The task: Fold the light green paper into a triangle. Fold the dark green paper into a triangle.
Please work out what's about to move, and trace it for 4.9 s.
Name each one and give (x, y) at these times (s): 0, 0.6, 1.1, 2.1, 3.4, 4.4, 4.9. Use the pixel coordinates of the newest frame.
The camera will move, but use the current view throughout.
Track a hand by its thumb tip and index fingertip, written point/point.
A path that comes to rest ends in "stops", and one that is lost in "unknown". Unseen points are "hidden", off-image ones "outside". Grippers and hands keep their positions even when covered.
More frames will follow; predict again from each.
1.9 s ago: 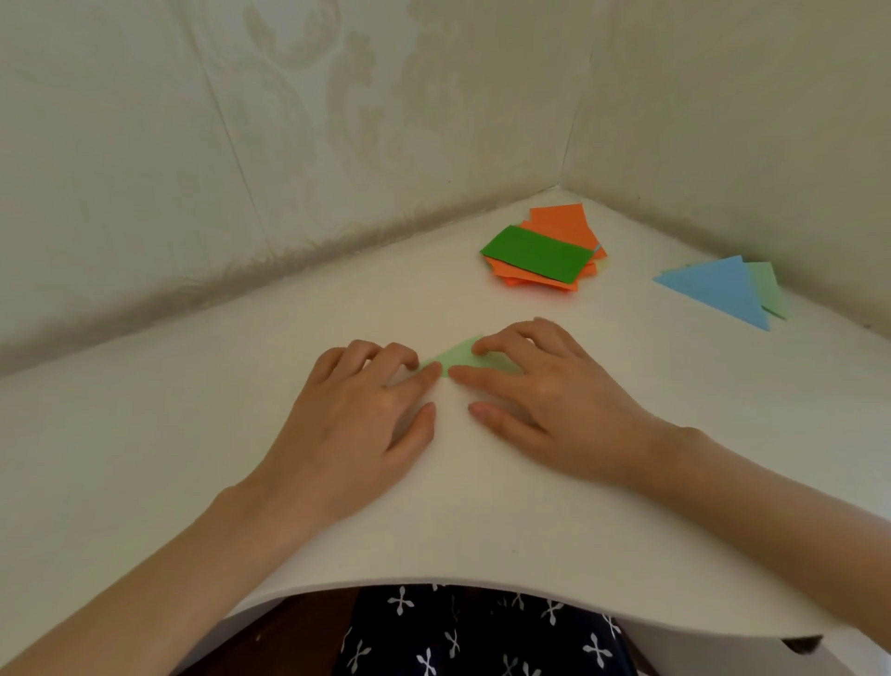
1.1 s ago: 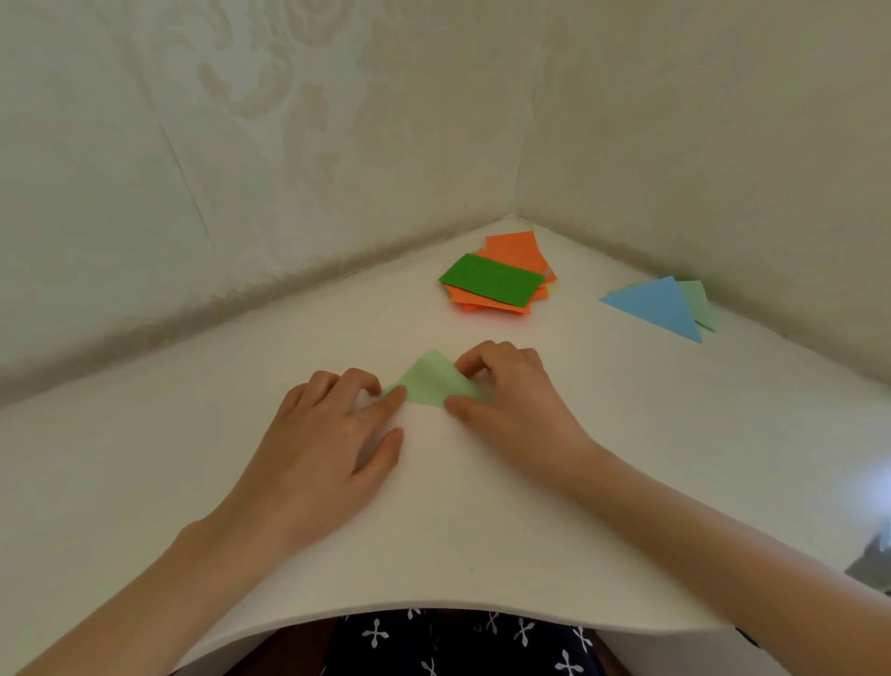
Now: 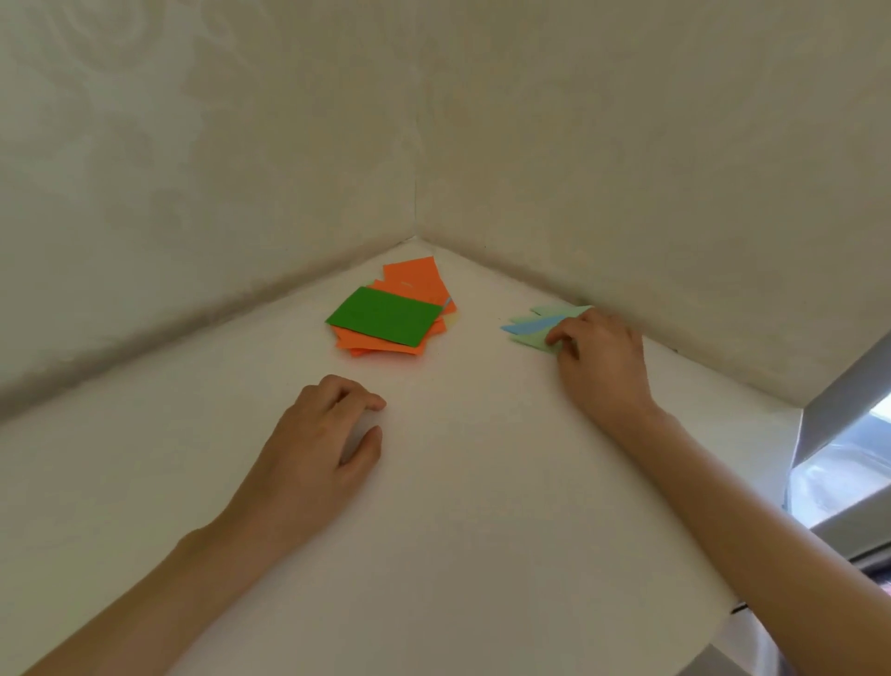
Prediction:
light green paper: (543, 339) (562, 339) stops
dark green paper: (384, 316) (372, 326) (374, 332) (302, 387) (351, 361) (355, 347) (367, 351)
left hand: (378, 431)/(386, 409) (299, 422)/(311, 411) (301, 421)/(312, 406) (260, 371)/(246, 360) (306, 402)/(283, 383) (323, 412)/(315, 385) (328, 407)/(334, 404)
right hand: (573, 342)/(551, 339) (379, 344)/(383, 335) (401, 330)/(403, 342) (353, 416)/(321, 411) (352, 384)/(379, 378) (350, 382)/(341, 369) (355, 379)/(355, 375)

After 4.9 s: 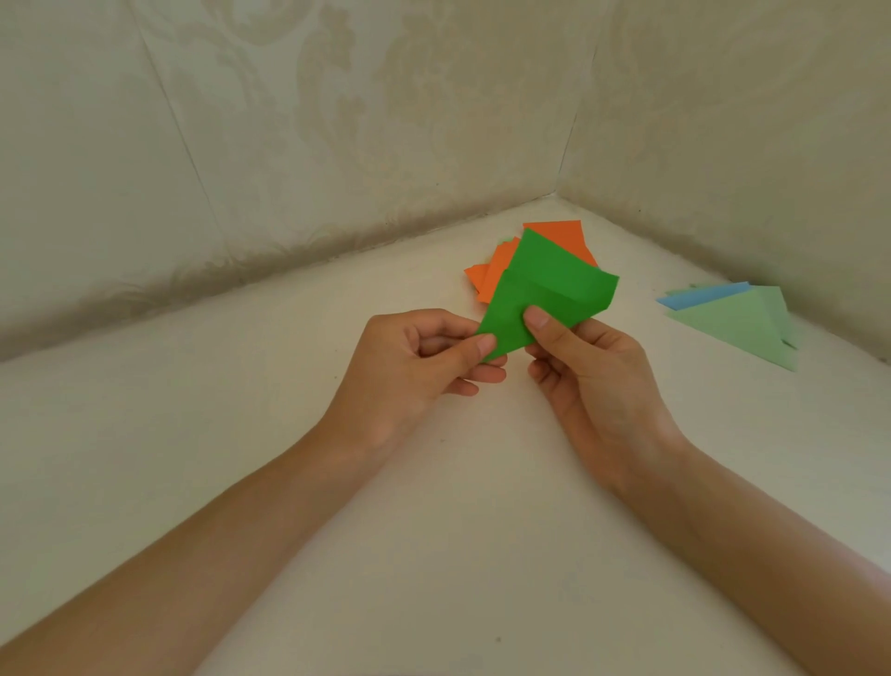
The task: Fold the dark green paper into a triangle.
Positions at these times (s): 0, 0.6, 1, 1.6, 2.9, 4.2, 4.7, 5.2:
dark green paper: (544, 290) (553, 277) (557, 275) (574, 274) (481, 302) (473, 295) (487, 325) (507, 328)
left hand: (494, 343)/(504, 340) (500, 347)/(504, 336) (496, 345)/(502, 338) (513, 358)/(503, 332) (459, 293)/(451, 333) (463, 287)/(452, 325) (481, 318)/(448, 365) (481, 357)/(480, 333)
right hand: (530, 317)/(523, 315) (541, 308)/(536, 313) (543, 308)/(535, 316) (556, 299)/(556, 307) (496, 313)/(503, 356) (461, 336)/(480, 383) (567, 270)/(564, 301) (518, 337)/(525, 331)

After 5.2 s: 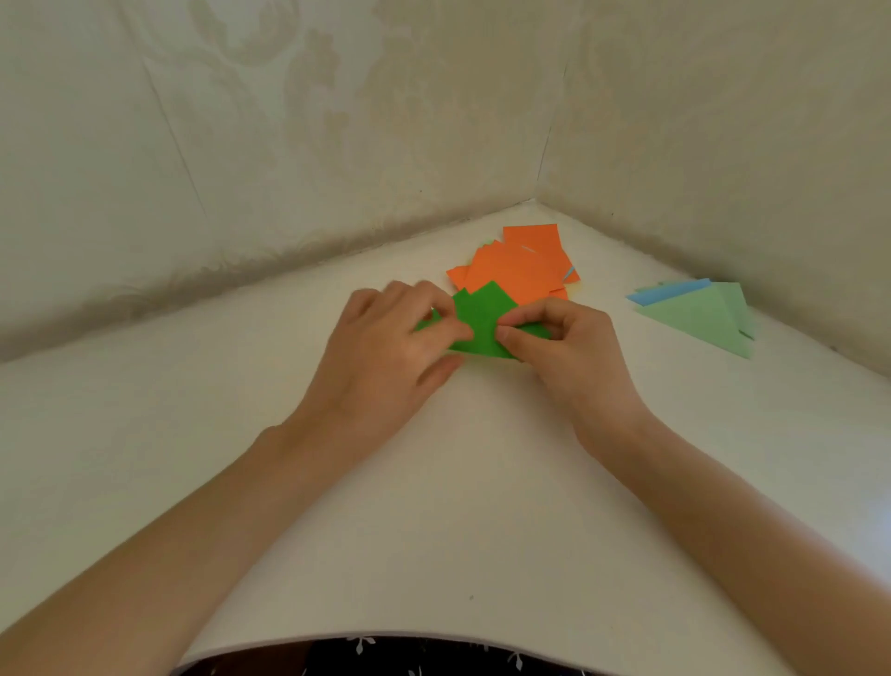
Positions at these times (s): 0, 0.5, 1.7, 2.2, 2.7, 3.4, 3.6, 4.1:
dark green paper: (483, 322) (470, 354) (458, 346) (458, 344) (463, 343) (461, 347) (474, 356) (478, 354)
left hand: (459, 348)/(459, 327) (434, 355)/(446, 361) (409, 395)/(450, 398) (406, 396)/(451, 393) (410, 396)/(456, 395) (411, 402)/(445, 403) (413, 393)/(449, 372) (459, 391)/(444, 384)
right hand: (495, 330)/(500, 324) (478, 394)/(476, 383) (466, 373)/(481, 377) (464, 370)/(480, 376) (455, 366)/(483, 352) (545, 378)/(477, 377) (494, 398)/(467, 382) (466, 378)/(469, 382)

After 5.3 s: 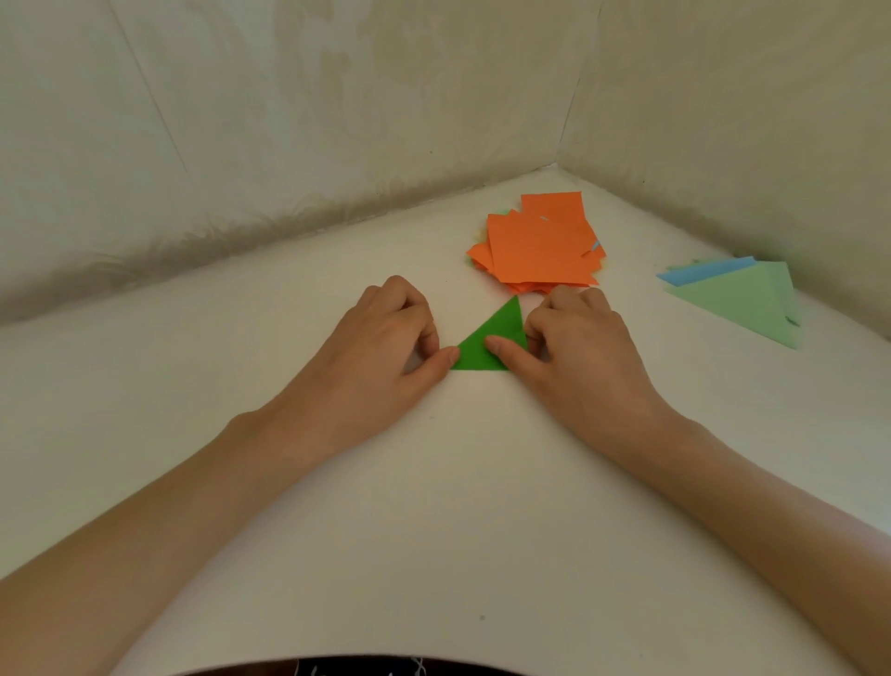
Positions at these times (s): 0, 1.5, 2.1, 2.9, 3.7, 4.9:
dark green paper: (498, 342) (493, 345) (486, 318) (509, 373) (469, 287) (493, 291)
left hand: (458, 345)/(433, 355) (404, 354)/(423, 376) (443, 321)/(446, 291) (458, 372)/(470, 314) (416, 309)/(437, 281) (456, 317)/(470, 316)
right hand: (488, 334)/(535, 360) (527, 363)/(499, 365) (499, 343)/(507, 346) (509, 322)/(505, 321) (491, 356)/(471, 279) (508, 324)/(532, 250)

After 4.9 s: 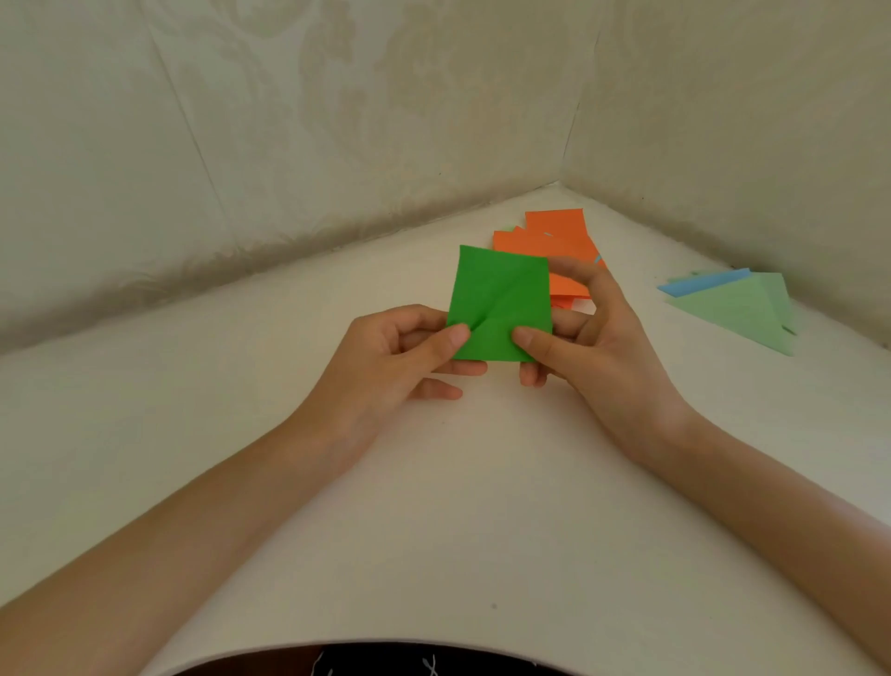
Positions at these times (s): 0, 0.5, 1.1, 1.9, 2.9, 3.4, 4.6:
dark green paper: (500, 304) (512, 328) (523, 340) (533, 361) (496, 314) (521, 350) (580, 322)
left hand: (466, 328)/(479, 328) (472, 334)/(490, 336) (512, 355)/(504, 352) (494, 361)/(498, 376) (456, 326)/(460, 349) (480, 351)/(484, 371) (440, 320)/(457, 345)
right hand: (514, 334)/(536, 266) (512, 339)/(528, 274) (508, 354)/(500, 334) (505, 343)/(506, 342) (536, 336)/(533, 337) (586, 265)/(575, 274) (631, 288)/(625, 294)

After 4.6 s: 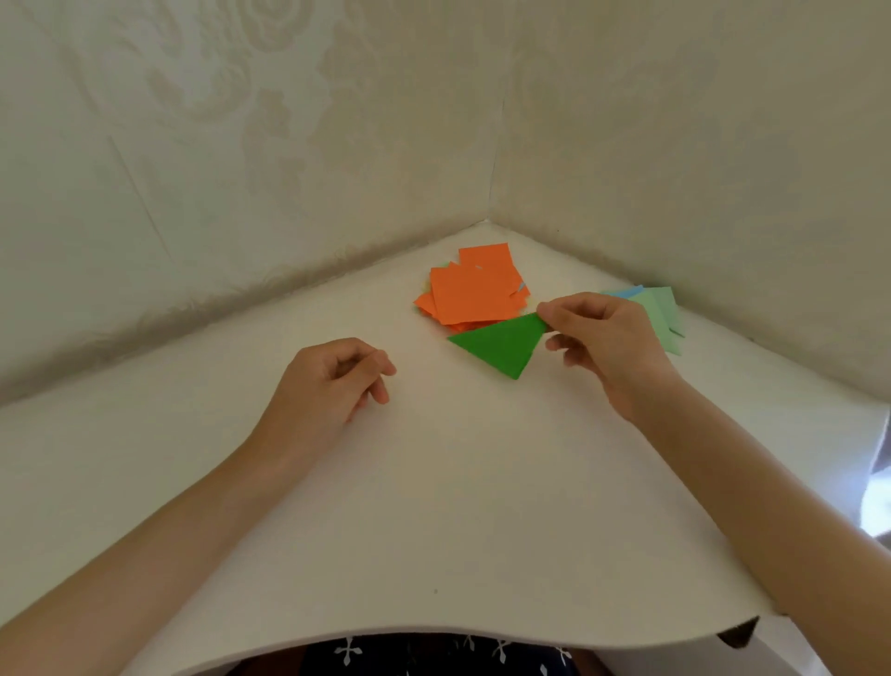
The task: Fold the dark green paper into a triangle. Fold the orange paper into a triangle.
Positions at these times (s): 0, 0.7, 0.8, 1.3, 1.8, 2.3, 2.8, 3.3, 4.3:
dark green paper: (503, 343) (623, 317) (622, 319) (638, 314) stops
orange paper sheet: (472, 294) (472, 294) (472, 294) (472, 294) (466, 284) (435, 374) (429, 340) (431, 328) (427, 354)
left hand: (381, 351)/(397, 372) (449, 352)/(461, 370) (449, 353)/(461, 370) (430, 345)/(434, 361) (407, 349)/(413, 349) (396, 341)/(398, 342) (388, 331)/(387, 327) (386, 335)/(386, 345) (391, 370)/(394, 374)
right hand: (540, 311)/(536, 316) (650, 339)/(635, 330) (634, 334)/(624, 322) (551, 315)/(546, 297) (483, 301)/(479, 303) (457, 324)/(454, 330) (462, 326)/(467, 323) (464, 323)/(471, 298) (442, 384)/(439, 379)

